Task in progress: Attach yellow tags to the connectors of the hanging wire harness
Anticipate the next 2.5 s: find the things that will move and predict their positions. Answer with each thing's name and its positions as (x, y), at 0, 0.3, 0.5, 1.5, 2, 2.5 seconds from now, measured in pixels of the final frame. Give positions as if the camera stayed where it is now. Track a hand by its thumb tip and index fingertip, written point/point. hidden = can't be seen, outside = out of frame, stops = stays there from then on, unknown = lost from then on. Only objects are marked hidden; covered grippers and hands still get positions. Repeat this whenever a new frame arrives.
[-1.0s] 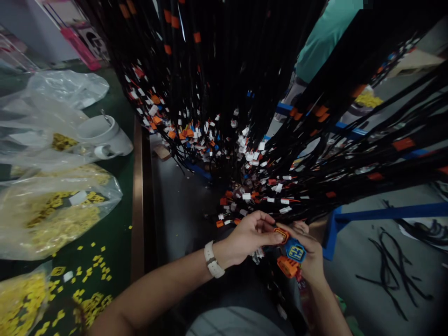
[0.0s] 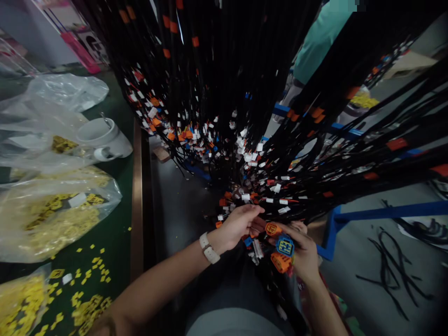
black wire harness with blue and orange connectors: (281, 248) (326, 254) (373, 260) (332, 225) (331, 225) (251, 230)
left hand: (262, 207)/(266, 212) (257, 204)/(257, 206) (257, 204)/(257, 207) (272, 227)/(279, 219) (256, 203)/(273, 208) (235, 180)/(242, 186)

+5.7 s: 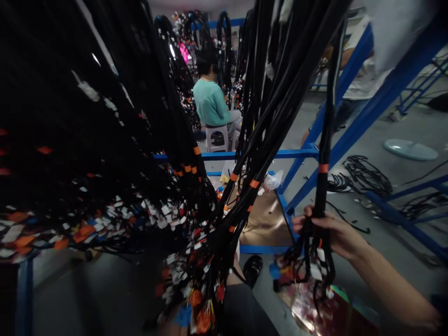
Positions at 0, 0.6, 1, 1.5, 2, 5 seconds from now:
black wire harness with blue and orange connectors: (301, 261) outside (152, 319) (160, 309) (160, 294) (199, 280)
left hand: (198, 312)/(199, 302) (135, 304)/(170, 312) (125, 291)/(164, 294) (120, 292)/(156, 296) (118, 288)/(162, 281) outside
right hand: (312, 219)/(309, 215) (236, 242)/(229, 216) (226, 217)/(215, 217) (242, 214)/(230, 221) (246, 217)/(230, 222) (200, 255)/(198, 254)

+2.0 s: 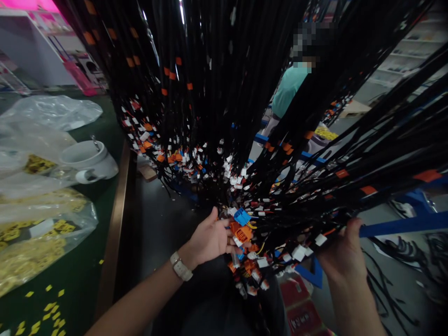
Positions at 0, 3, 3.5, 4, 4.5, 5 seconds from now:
black wire harness with blue and orange connectors: (242, 229) (266, 239) (259, 233) stops
yellow plastic tag: hidden hidden (16, 231) (135, 222) (240, 215) (244, 214)
left hand: (216, 207)/(245, 222) (48, 230)/(30, 234) (22, 224)/(23, 229) unknown
right hand: (354, 216)/(323, 212) (273, 222)/(269, 220) (265, 222)/(261, 222) (262, 218)/(259, 218) (262, 221)/(258, 221) (262, 221)/(258, 223)

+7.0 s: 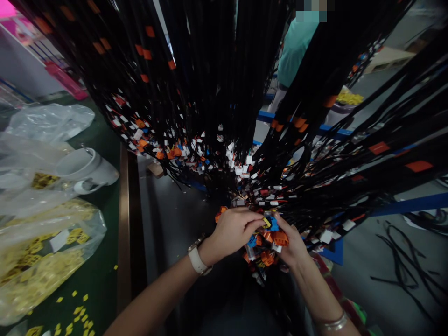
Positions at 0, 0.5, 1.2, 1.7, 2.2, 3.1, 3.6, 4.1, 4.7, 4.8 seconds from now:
black wire harness with blue and orange connectors: (274, 231) (275, 232) (275, 232) (275, 233) (274, 236) (271, 234) (269, 219) (265, 217) (264, 211) (264, 211)
yellow plastic tag: (267, 222) (268, 225) (268, 225) (269, 226) (270, 229) (269, 226) (266, 207) hidden hidden hidden
yellow plastic tag: hidden hidden hidden (247, 221) (247, 220) (248, 220) (233, 205) (240, 201) (246, 205) (247, 206)
left hand: (264, 222)/(267, 220) (264, 223)/(268, 223) (264, 223)/(268, 224) (269, 228)/(267, 225) (273, 232)/(262, 229) (270, 229)/(261, 227) (243, 213)/(246, 200) (240, 195)/(245, 198) (247, 204)/(252, 199) (249, 207)/(252, 199)
right hand: (274, 214)/(269, 216) (273, 215)/(270, 216) (273, 215)/(269, 218) (273, 216)/(270, 219) (271, 217)/(268, 216) (269, 213)/(268, 217) (273, 201)/(266, 206) (274, 217)/(266, 211) (270, 201)/(263, 206) (269, 201)/(263, 206)

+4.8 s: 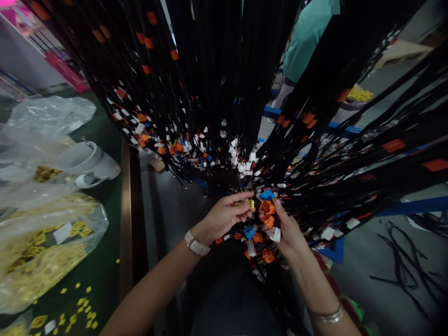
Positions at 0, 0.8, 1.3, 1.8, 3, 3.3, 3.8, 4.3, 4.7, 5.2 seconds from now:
yellow plastic tag: (251, 203) (257, 212) (261, 213) (266, 216) (267, 217) (266, 216) (266, 215) (267, 213) (267, 215) (268, 217)
left hand: (253, 205)/(256, 197) (258, 210)/(256, 208) (260, 211)/(261, 208) (263, 211)/(266, 210) (262, 211)/(263, 211) (264, 212)/(266, 210) (265, 219)/(270, 215) (268, 211)/(265, 215) (270, 213)/(261, 219) (267, 214)/(255, 221)
right hand: (274, 199)/(266, 204) (273, 199)/(266, 205) (272, 201)/(266, 208) (270, 204)/(265, 212) (269, 205)/(264, 214) (271, 204)/(265, 212) (271, 205)/(267, 211) (271, 204)/(265, 212) (270, 204)/(266, 213) (270, 210)/(266, 215)

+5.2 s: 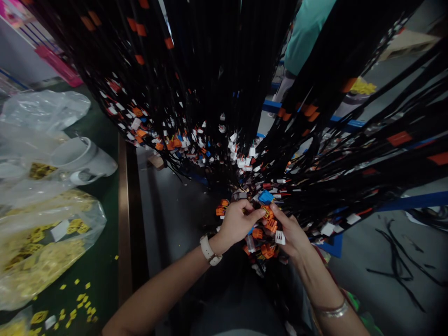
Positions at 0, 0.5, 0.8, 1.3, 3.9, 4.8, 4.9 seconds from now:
black wire harness with blue and orange connectors: (268, 213) (270, 216) (270, 216) (269, 214) (268, 209) (272, 201) (272, 201)
yellow plastic tag: (267, 213) (269, 216) (268, 217) (266, 214) (265, 208) (268, 197) (268, 197)
small yellow plastic tag: hidden hidden hidden hidden (110, 286) (275, 216) (276, 214)
left hand: (266, 210)/(254, 217) (270, 214)/(257, 221) (272, 220)/(258, 222) (265, 216)/(256, 217) (111, 295)/(104, 289) (277, 223)/(275, 213) (277, 223)/(276, 211)
right hand: (270, 206)/(266, 211) (272, 209)/(267, 215) (272, 210)/(268, 217) (270, 206)/(266, 213) (269, 203)/(267, 205) (274, 192)/(272, 197) (274, 192)/(271, 196)

